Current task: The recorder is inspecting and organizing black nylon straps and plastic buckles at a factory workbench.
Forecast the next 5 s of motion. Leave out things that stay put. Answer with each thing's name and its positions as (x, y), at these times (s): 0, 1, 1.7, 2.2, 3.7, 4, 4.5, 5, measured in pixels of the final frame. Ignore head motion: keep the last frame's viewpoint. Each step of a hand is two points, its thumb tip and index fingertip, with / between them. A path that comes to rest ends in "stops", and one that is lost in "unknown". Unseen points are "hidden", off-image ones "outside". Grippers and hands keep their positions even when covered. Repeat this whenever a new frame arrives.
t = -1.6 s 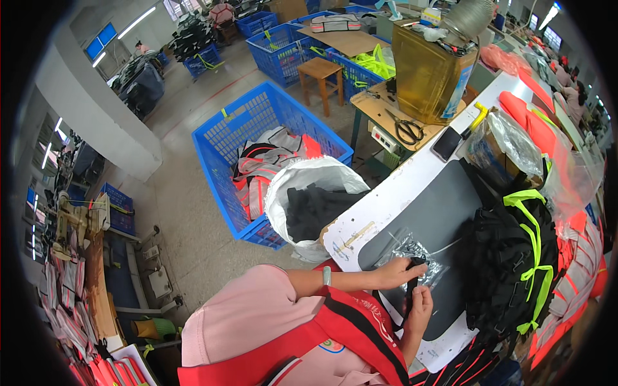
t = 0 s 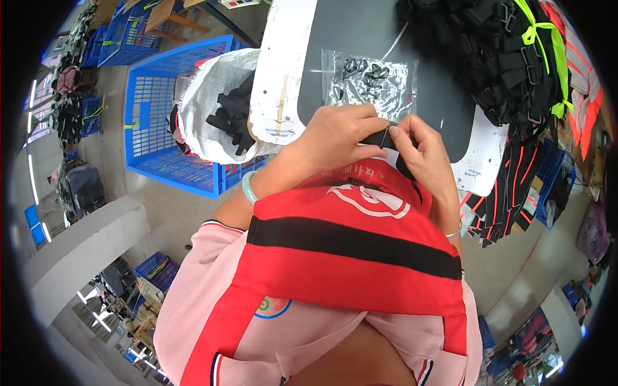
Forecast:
black nylon strap with buckle: (380, 139) (377, 139) (231, 112) hidden hidden hidden hidden hidden
black nylon strap with buckle: hidden hidden hidden (434, 57) (367, 97) (371, 105) (348, 128) (354, 106)
small black plastic loop: hidden hidden hidden hidden hidden (365, 93) (376, 85) (373, 88)
left hand: (378, 152)/(383, 127) (369, 126)/(370, 127) (106, 112)/(113, 102) (265, 88)/(263, 79) (363, 105)/(354, 94) (365, 110)/(358, 97) (372, 91)/(373, 84) (371, 95)/(374, 93)
right hand: (396, 129)/(404, 139) (367, 129)/(375, 121) (418, 92)/(421, 79) (412, 72)/(411, 76) (385, 100)/(392, 99) (383, 111)/(388, 110) (381, 99)/(379, 100) (382, 102)/(381, 103)

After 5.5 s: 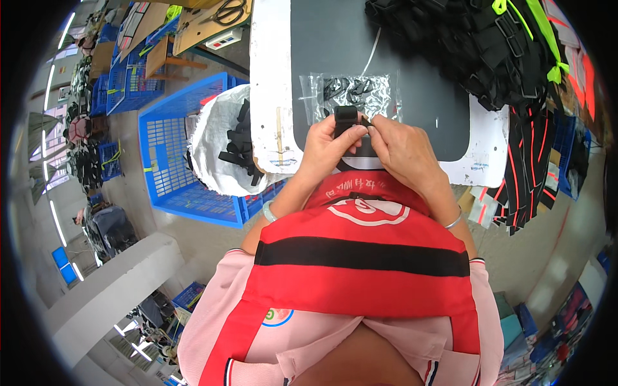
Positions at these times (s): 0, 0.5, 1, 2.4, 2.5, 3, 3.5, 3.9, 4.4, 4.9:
black nylon strap with buckle: (347, 122) (351, 127) (358, 124) (378, 138) (377, 141) (380, 135) (286, 129) (223, 152) hidden hidden
left hand: (362, 130)/(363, 122) (370, 135)/(371, 129) (355, 115)/(358, 118) (375, 154)/(373, 127) (371, 156)/(371, 130) (368, 133)/(363, 130) (179, 139)/(187, 129) (189, 135)/(190, 133) (366, 144)/(369, 134) (332, 162)/(337, 153)
right hand: (376, 131)/(383, 132) (381, 126)/(381, 122) (380, 137)/(383, 135) (396, 134)/(404, 142) (392, 137)/(403, 143) (366, 147)/(375, 127) (388, 119)/(387, 105) (423, 30)/(421, 38) (429, 89)/(411, 87) (388, 130)/(356, 137)

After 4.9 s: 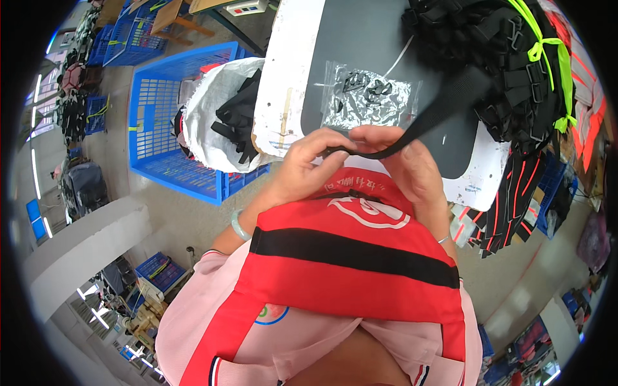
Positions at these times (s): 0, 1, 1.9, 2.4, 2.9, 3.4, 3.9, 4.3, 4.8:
black nylon strap with buckle: (415, 130) (359, 125) (378, 162) (378, 160) (370, 142) (373, 147) (376, 157) (381, 163) (374, 161)
small black plastic loop: hidden hidden (374, 99) (370, 104) (377, 115) (385, 127) (386, 126) (382, 132) (386, 136)
left hand: (341, 155)/(348, 147) (268, 82)/(287, 62) (374, 112)/(366, 98) (371, 112)/(371, 109) (374, 116)/(378, 114) (381, 130)/(384, 121) (378, 137)/(383, 121) (380, 143)/(380, 128) (379, 140)/(387, 133)
right hand: (410, 137)/(374, 136) (436, 175)/(424, 140) (406, 116)/(409, 112) (398, 116)/(402, 114) (387, 126)/(389, 127) (391, 141)/(394, 139) (398, 137)/(404, 141) (399, 148)/(404, 150) (393, 148)/(397, 149)

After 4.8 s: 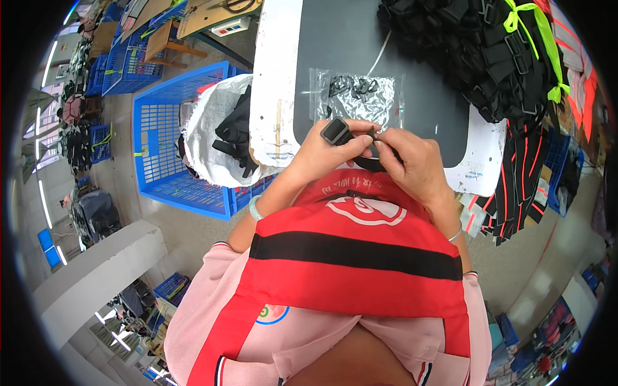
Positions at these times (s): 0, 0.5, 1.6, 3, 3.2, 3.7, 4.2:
black nylon strap with buckle: (365, 159) (375, 152) (371, 140) (417, 124) (399, 122) (380, 151) (364, 149)
left hand: (367, 138)/(375, 131) (374, 129)/(376, 129) (386, 162)/(368, 136) (356, 140)/(352, 119) (369, 146)/(365, 123) (371, 156)/(376, 139) (346, 132)/(356, 136)
right hand: (382, 145)/(387, 145) (388, 130)/(390, 125) (387, 134)/(381, 133) (552, 165)/(554, 159) (504, 127)/(495, 125) (396, 148)/(403, 150) (352, 157)/(362, 132)

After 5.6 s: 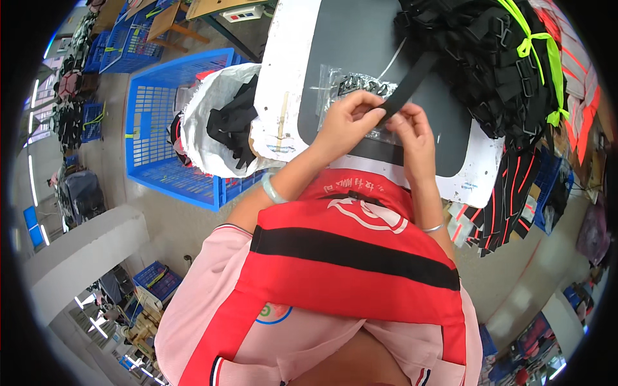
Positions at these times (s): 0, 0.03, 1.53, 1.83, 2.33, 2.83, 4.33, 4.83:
black nylon strap with buckle: (406, 89) (406, 89) (375, 149) (374, 148) (376, 119) (386, 127) (387, 150) (386, 159)
small black plastic loop: hidden hidden (385, 94) (383, 102) (380, 116) hidden hidden hidden
left hand: (381, 113)/(380, 104) (378, 114)/(376, 108) (381, 103)/(379, 99) (376, 107)/(377, 103) (390, 133)/(390, 128) (386, 110)/(384, 108) (390, 165)/(388, 140) (388, 169)/(388, 147)
right hand: (398, 113)/(395, 103) (404, 111)/(398, 102) (406, 121)/(409, 123) (402, 128)/(404, 132) (400, 133)/(404, 132) (397, 133)/(400, 130) (412, 142)/(416, 153) (402, 151)/(408, 158)

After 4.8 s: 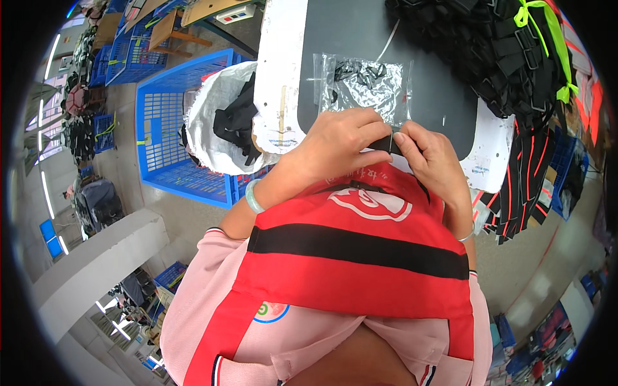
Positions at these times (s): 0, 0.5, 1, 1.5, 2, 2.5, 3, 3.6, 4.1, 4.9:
black nylon strap with buckle: (384, 145) (379, 142) (238, 123) (246, 132) hidden hidden hidden hidden hidden hidden
black nylon strap with buckle: hidden hidden hidden hidden (393, 50) (397, 113) (375, 159) (362, 99) (362, 109) (358, 106)
small black plastic loop: hidden hidden hidden hidden hidden hidden (372, 77) (373, 85) (373, 93) (369, 97)
left hand: (386, 155)/(384, 132) (382, 132)/(370, 130) (108, 148)/(112, 147) (246, 116)/(238, 118) (362, 90)/(363, 86) (277, 127)/(278, 126) (374, 86)/(370, 71) (364, 77)/(366, 75) (363, 90)/(368, 86) (355, 96)/(363, 91)
right hand: (399, 136)/(408, 143) (386, 114)/(385, 119) (378, 111)/(376, 99) (428, 22)/(424, 27) (375, 96)/(369, 95) (562, 108)/(552, 89) (395, 92)/(400, 96) (374, 100)/(378, 109) (386, 99)/(394, 104) (378, 104)/(390, 109)

